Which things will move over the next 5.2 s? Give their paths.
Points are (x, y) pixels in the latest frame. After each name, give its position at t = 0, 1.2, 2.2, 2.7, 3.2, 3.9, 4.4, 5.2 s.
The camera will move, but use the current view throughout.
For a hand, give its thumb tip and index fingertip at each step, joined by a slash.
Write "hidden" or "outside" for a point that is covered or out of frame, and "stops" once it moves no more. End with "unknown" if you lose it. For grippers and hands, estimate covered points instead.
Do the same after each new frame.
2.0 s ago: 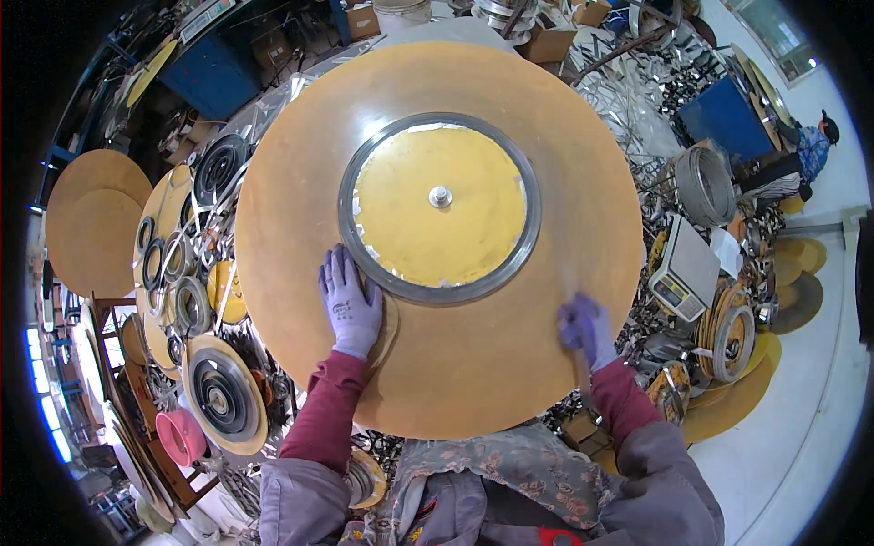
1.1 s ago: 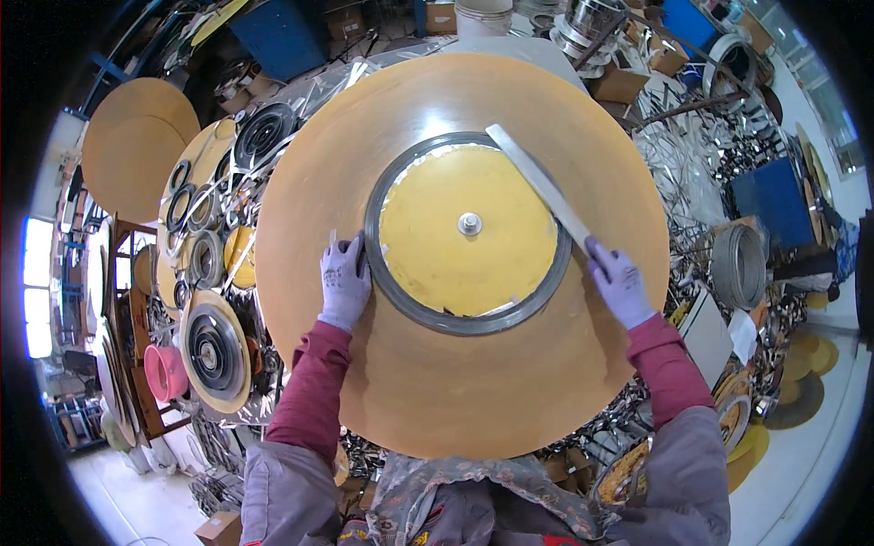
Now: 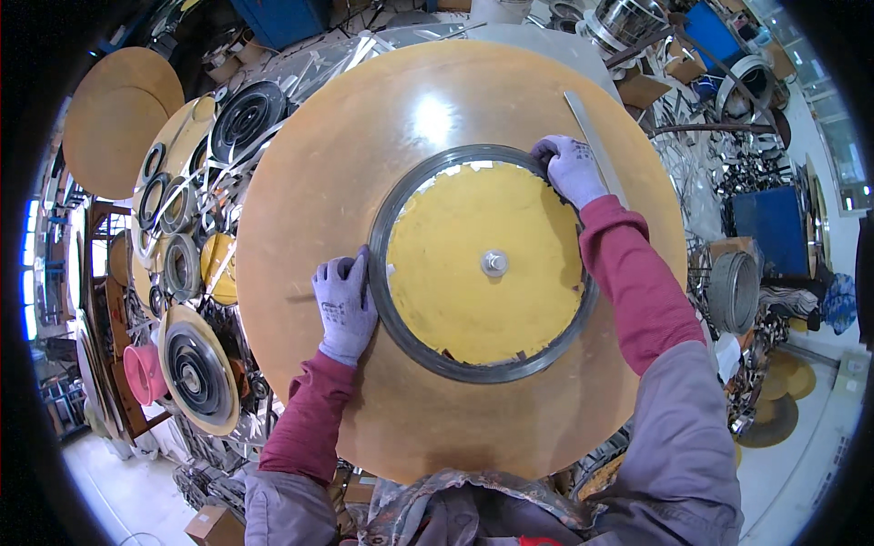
coil of thin metal strip: (485, 262) (484, 268) (486, 277) (489, 275) (488, 280) (489, 262) stops
white notched metal ring: (700, 445) (700, 445) (700, 445) (700, 445) (700, 445) (700, 445) (699, 444) (766, 366)
metal welding rod with copper tip: hidden hidden (497, 423) (494, 420) (630, 421) hidden hidden hidden
large tan turntable with yellow center disc: (471, 262) (469, 271) (468, 279) (478, 262) stops
left hand: (365, 284)/(365, 248) (369, 294)/(367, 278) (460, 393)/(469, 376) (446, 388)/(457, 372) (437, 388)/(439, 378) (406, 401)/(385, 387) (571, 450)/(566, 443) (607, 354)/(610, 317)
right hand: (553, 160)/(537, 155) (536, 437)/(540, 423) (514, 480)/(499, 470) (523, 473)/(508, 465) (597, 456)/(601, 447) (655, 428)/(662, 423) (670, 443)/(680, 443) (733, 431)/(744, 414)

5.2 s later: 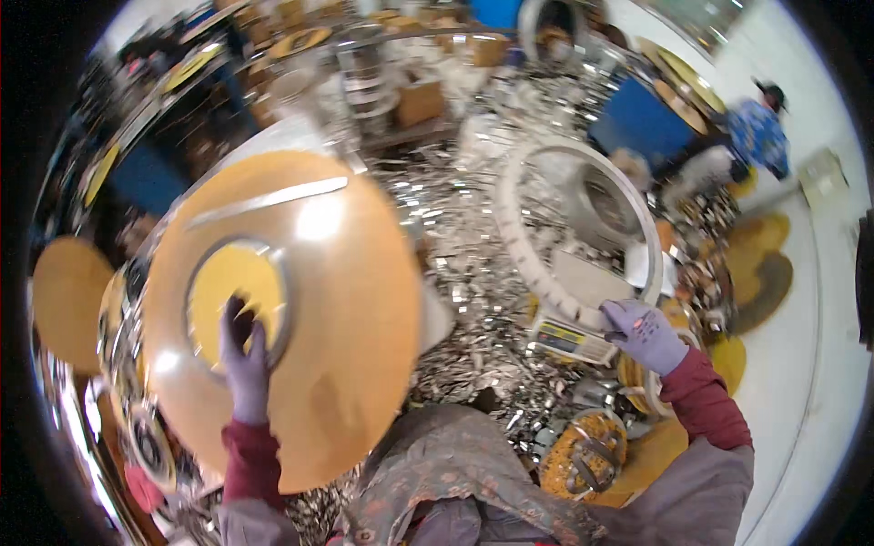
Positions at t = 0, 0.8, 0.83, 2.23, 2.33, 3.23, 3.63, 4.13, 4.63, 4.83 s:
long flat metal blade: (266, 201) (266, 201) (266, 201) (283, 177) (280, 186) (336, 223) (358, 247) (356, 255) (327, 241) (324, 242)
white notched metal ring: (579, 239) (210, 308) (225, 310) (199, 255) (198, 252) (213, 282) (218, 287) (229, 298) (227, 317) (223, 317)
left hand: (255, 324)/(235, 299) (201, 331)/(189, 320) (201, 332)/(189, 320) (220, 255)/(222, 240) (220, 254)/(221, 239) (223, 261)/(227, 247) (223, 257)/(228, 246) (213, 253)/(216, 241) (196, 316)/(196, 322) (200, 332)/(201, 338)
right hand: (611, 340)/(609, 312) (282, 311)/(270, 312) (275, 298)/(261, 299) (263, 194)/(272, 185) (263, 199)/(271, 189) (327, 218)/(331, 214) (348, 240)/(357, 239) (339, 256)/(347, 254) (310, 236)/(321, 232) (270, 247)/(288, 241)

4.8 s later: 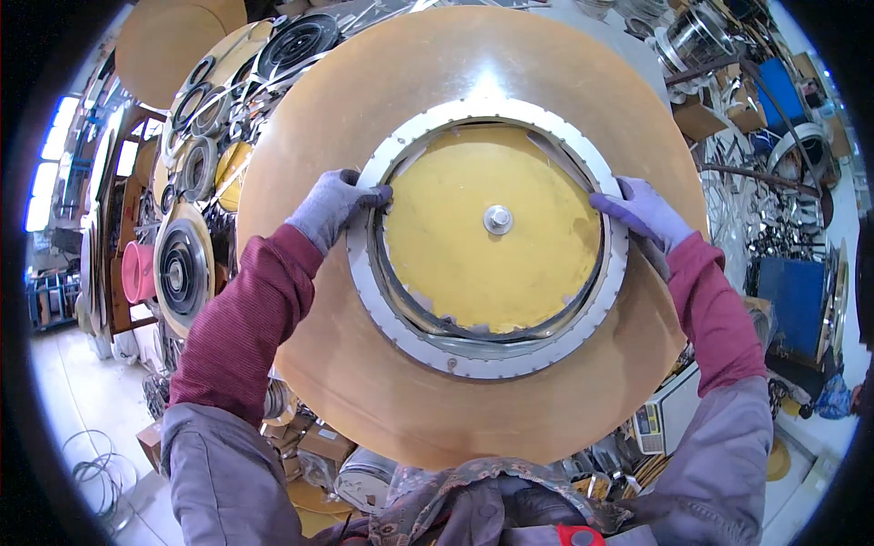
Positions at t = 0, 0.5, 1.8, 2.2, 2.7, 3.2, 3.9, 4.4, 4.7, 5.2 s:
long flat metal blade: (651, 253) (669, 247) (680, 266) (710, 378) outside outside (551, 536) (545, 497) (552, 497) (655, 348)
coil of thin metal strip: (488, 235) (498, 227) (504, 229) (526, 271) (462, 495) (456, 460) (456, 411) (455, 388) (454, 384) (455, 355)
white notched metal ring: (488, 238) (499, 228) (504, 224) (522, 241) (470, 457) (468, 413) (456, 411) (455, 385) (454, 381) (455, 361)
left hand: (388, 194)/(375, 195) (383, 200)/(375, 198) (387, 189)/(373, 181) (348, 238)/(329, 203) (284, 398)/(249, 366) (263, 324)/(229, 312) (339, 387)/(332, 379) (342, 384)/(359, 373) stops
right hand: (598, 195)/(601, 193) (607, 183)/(601, 165) (625, 194)/(618, 166) (676, 266)/(684, 215) (628, 489)/(676, 477) (671, 425)/(702, 442) (574, 440)/(564, 437) (566, 415)/(553, 401) (574, 427)/(557, 416) (646, 310)/(654, 283)

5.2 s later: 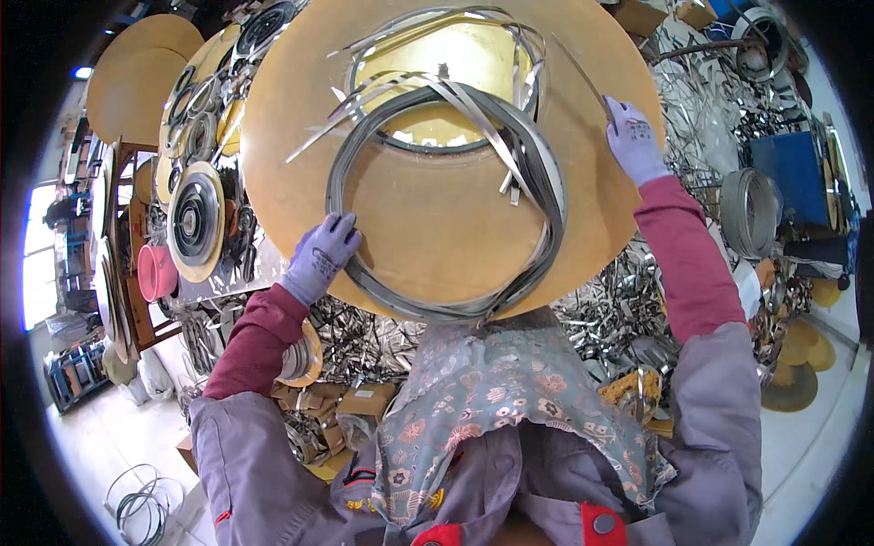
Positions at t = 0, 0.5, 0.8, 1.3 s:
long flat metal blade: (604, 102) (597, 148) stops
coil of thin metal strip: (447, 202) (450, 204) (448, 203) (499, 214)
white notched metal ring: (447, 205) (450, 206) (448, 206) (499, 217)
left hand: (344, 250)/(354, 234) (346, 241)/(344, 215) (360, 212)/(333, 200) (394, 208)/(370, 195)
right hand: (611, 124)/(606, 98) (544, 212)/(591, 182) (544, 216)/(578, 190) (601, 237)/(629, 215)

